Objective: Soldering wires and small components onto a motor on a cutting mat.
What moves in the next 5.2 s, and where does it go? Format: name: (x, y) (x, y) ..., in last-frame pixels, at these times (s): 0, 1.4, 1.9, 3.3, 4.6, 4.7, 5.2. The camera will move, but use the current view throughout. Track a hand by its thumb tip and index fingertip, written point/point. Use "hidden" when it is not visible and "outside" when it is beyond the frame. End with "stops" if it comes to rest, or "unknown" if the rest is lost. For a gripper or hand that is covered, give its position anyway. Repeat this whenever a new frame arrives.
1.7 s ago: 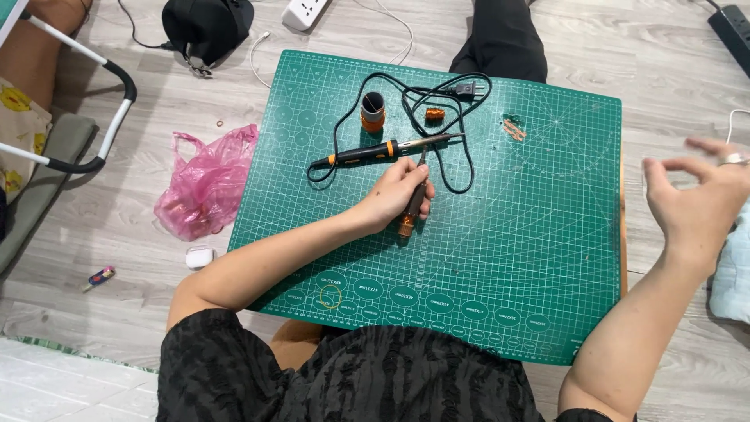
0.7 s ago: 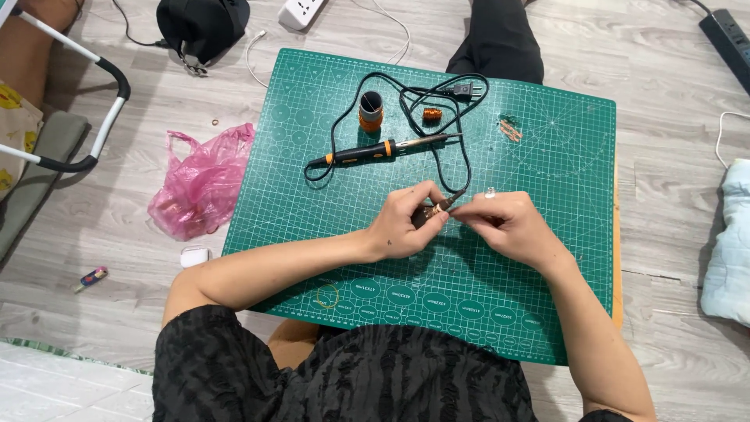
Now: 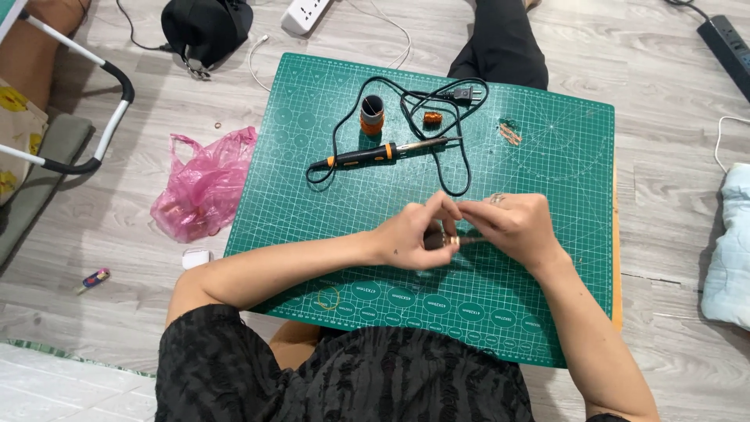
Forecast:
brown-handled screwdriver with copper-colored collar: (443, 241) (438, 216) (442, 243) (439, 226) (442, 235) (442, 236) (439, 229)
left hand: (453, 247)/(456, 218) (444, 220)/(443, 216) (454, 247)/(450, 241) (446, 232)/(447, 222) (453, 247)/(456, 228) (452, 245)/(450, 216) (451, 236)/(446, 226)
right hand: (467, 203)/(463, 205) (466, 223)/(462, 224) (463, 223)/(455, 222) (462, 221)/(463, 225) (466, 205)/(471, 208) (467, 205)/(474, 209) (464, 215)/(471, 220)

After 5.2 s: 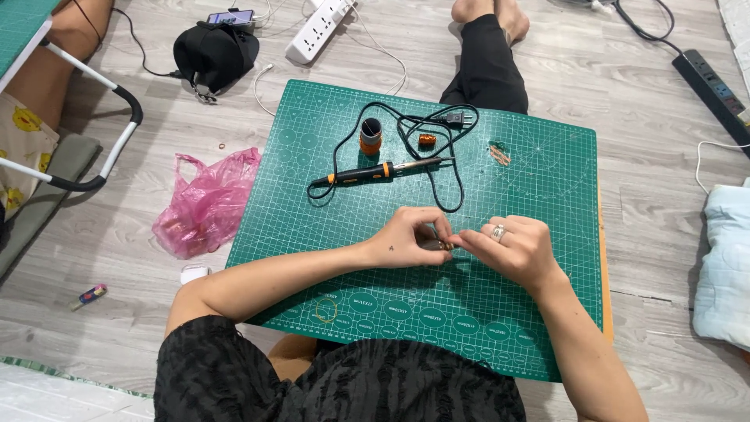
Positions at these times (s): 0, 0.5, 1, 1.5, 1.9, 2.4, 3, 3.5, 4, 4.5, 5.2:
brown-handled screwdriver with copper-colored collar: (436, 245) (433, 232) (435, 253) (435, 246) (435, 246) (436, 248) (436, 231) (429, 218) (442, 248) (442, 248) (436, 226)
left hand: (448, 252)/(443, 242) (443, 236)/(438, 228) (446, 261)/(449, 250) (445, 252)/(455, 234) (443, 251)/(458, 180) (446, 258)/(465, 206) (449, 249)/(450, 210) (445, 226)/(433, 203) (452, 263)/(447, 237) (451, 265)/(457, 215) (445, 229)/(439, 207)
right hand: (459, 231)/(466, 236) (467, 232)/(470, 240) (462, 237)/(459, 235) (466, 219)/(474, 224) (469, 217)/(479, 224) (468, 217)/(475, 225) (467, 228)/(468, 222) (466, 239)/(466, 235) (465, 241)/(467, 235) (463, 234)/(462, 227) (473, 237)/(461, 237)

